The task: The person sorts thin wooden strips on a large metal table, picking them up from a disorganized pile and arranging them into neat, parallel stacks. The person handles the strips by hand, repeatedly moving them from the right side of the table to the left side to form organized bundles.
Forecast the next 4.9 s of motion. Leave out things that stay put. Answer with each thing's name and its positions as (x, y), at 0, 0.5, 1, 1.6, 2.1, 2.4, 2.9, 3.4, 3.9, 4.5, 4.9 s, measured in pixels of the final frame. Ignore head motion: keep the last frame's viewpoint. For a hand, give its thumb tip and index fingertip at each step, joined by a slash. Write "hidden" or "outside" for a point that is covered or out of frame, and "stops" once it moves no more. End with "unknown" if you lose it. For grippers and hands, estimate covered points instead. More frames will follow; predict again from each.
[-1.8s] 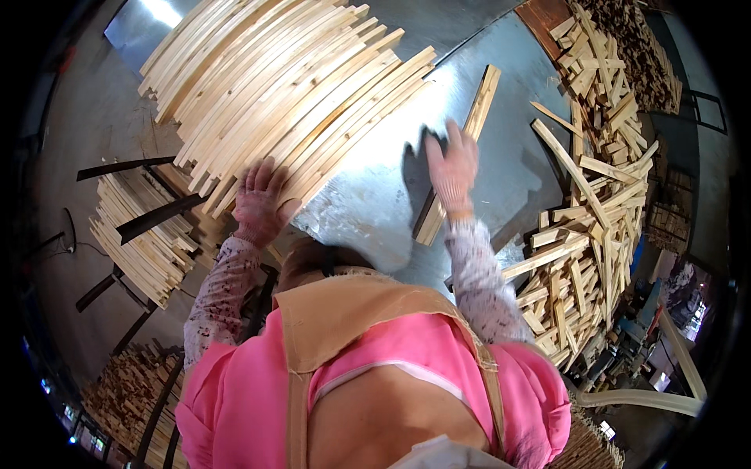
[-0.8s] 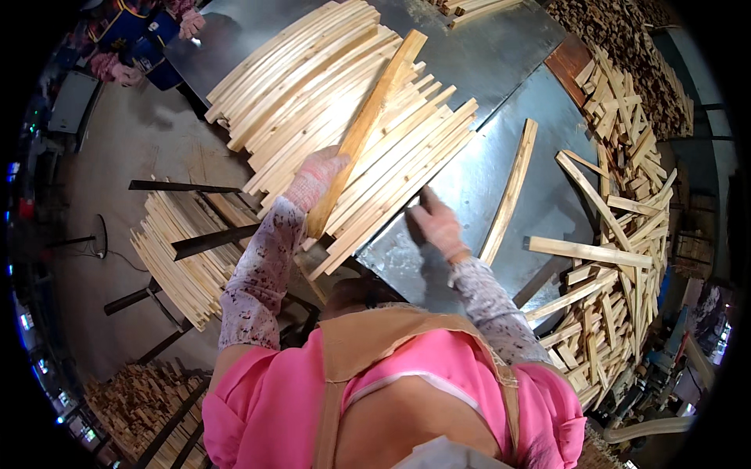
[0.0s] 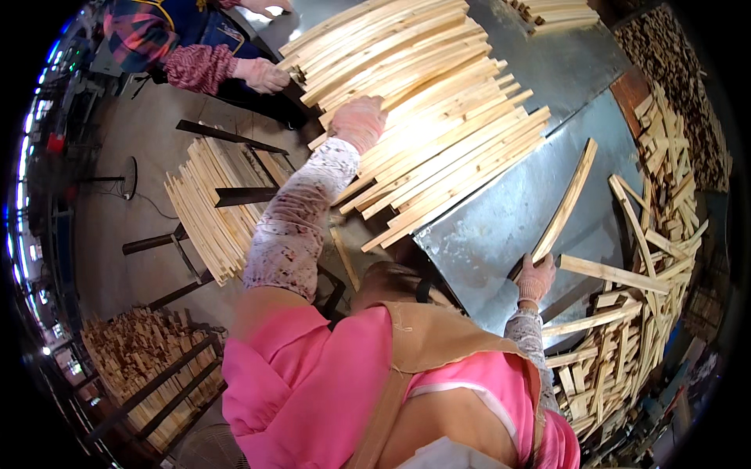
darker wooden strip: (417, 87) (440, 87) (430, 115) (198, 216) (214, 187) hidden hidden hidden hidden hidden hidden
wide wooden strip: (568, 202) (569, 202) (565, 200) (563, 207) (547, 222) (537, 217) (532, 220) (547, 208) (548, 235) (577, 291) (584, 399)
left hand: (385, 109)/(375, 101) (399, 122)/(387, 110) (386, 157)/(380, 146) (224, 239)/(221, 246) (233, 208)/(231, 211) (236, 203)/(232, 202) (354, 216)/(369, 217) (329, 213)/(335, 204) (263, 190)/(275, 182) (605, 208)/(592, 208) (597, 313)/(586, 314)
right hand: (527, 256)/(550, 253) (526, 257)/(550, 254) (530, 253)/(553, 249) (537, 253)/(549, 254) (518, 264)/(528, 274) (507, 258)/(526, 265) (450, 234)/(477, 221) (504, 257)/(521, 263) (498, 290)/(519, 288) (556, 336)/(564, 310) (549, 409)/(553, 399)

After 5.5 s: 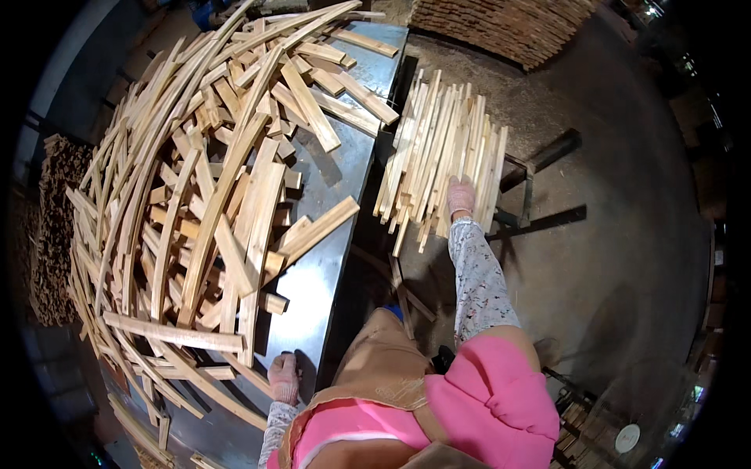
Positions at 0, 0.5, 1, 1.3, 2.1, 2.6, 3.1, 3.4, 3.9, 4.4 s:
pale wooden strip: (174, 332) (174, 332) (146, 333) (181, 407) outside hidden hidden hidden hidden hidden
long wooden strip: hidden hidden (189, 400) (189, 400) (208, 468) outside outside outside hidden hidden
flat yellowish wooden strip: hidden hidden (164, 425) (164, 425) (164, 425) (163, 427) (210, 445) (210, 440) (211, 438) (191, 421)
pale wooden strip: hidden hidden (136, 365) (136, 365) (136, 365) (136, 365) (136, 365) (148, 378) outside outside
left hand: (290, 353)/(294, 358) (297, 350)/(299, 356) (279, 391)/(277, 383) (232, 424)/(235, 414) outside outside (232, 457)/(233, 447) (226, 444)/(225, 441) outside (247, 463)/(230, 464)
right hand: (453, 174)/(460, 176) (430, 146)/(430, 142) (205, 328)/(184, 303) (236, 394)/(224, 389) (199, 441)/(195, 433) (174, 416)/(162, 411) (190, 421)/(184, 419) (151, 386)/(140, 378) (234, 445)/(218, 433) (235, 430)/(224, 408)

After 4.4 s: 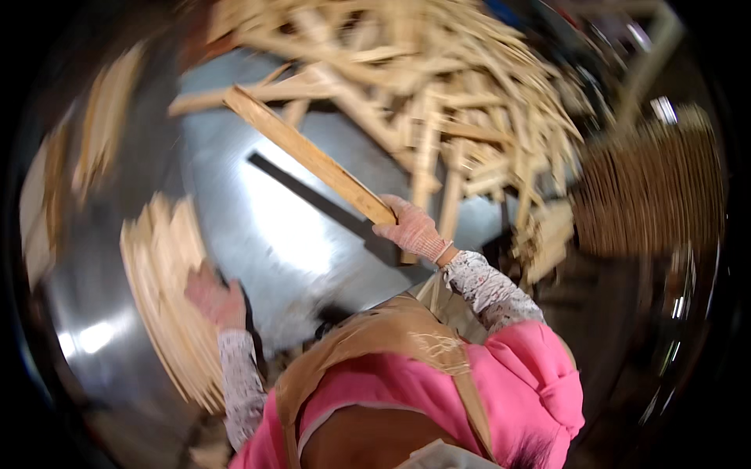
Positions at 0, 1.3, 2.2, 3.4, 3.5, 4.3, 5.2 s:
bundle of wooden strips: hidden hidden (263, 100) (288, 148) (294, 168) (275, 179) (244, 195)
wide wooden strip: hidden (419, 153) (349, 62) hidden hidden hidden hidden
flat wooden strip: hidden hidden hidden (343, 75) (343, 75) (313, 86) (309, 140)
left hand: (232, 281)/(203, 263) (372, 190)/(364, 191) (313, 150)/(294, 153) (320, 208)/(295, 206) (321, 208)/(301, 208) (268, 198)/(293, 182) (285, 249)/(240, 235)
right hand: (378, 225)/(384, 199) (551, 196)/(556, 193) (388, 112)/(391, 83) (368, 142)/(370, 117) (375, 138)/(378, 112) (311, 96)/(310, 104) (339, 174)/(344, 155)

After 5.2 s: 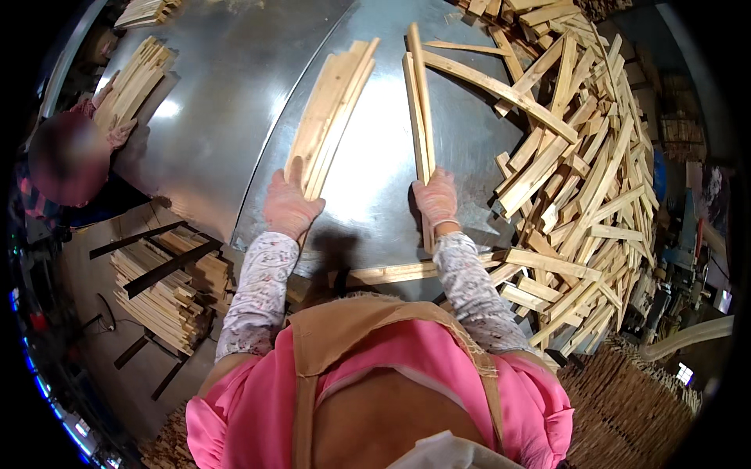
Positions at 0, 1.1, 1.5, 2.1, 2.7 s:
bundle of wooden strips: (326, 127) (340, 157) (339, 161) (339, 153) (333, 139)
left hand: (321, 201)/(295, 156) (304, 167)/(331, 174) (311, 154)/(320, 158) (313, 201)/(296, 174) (345, 222)/(315, 190)
right hand: (421, 180)/(440, 167) (341, 205)/(376, 176) (340, 208)/(376, 175) (332, 214)/(360, 181) (357, 86)/(369, 73)

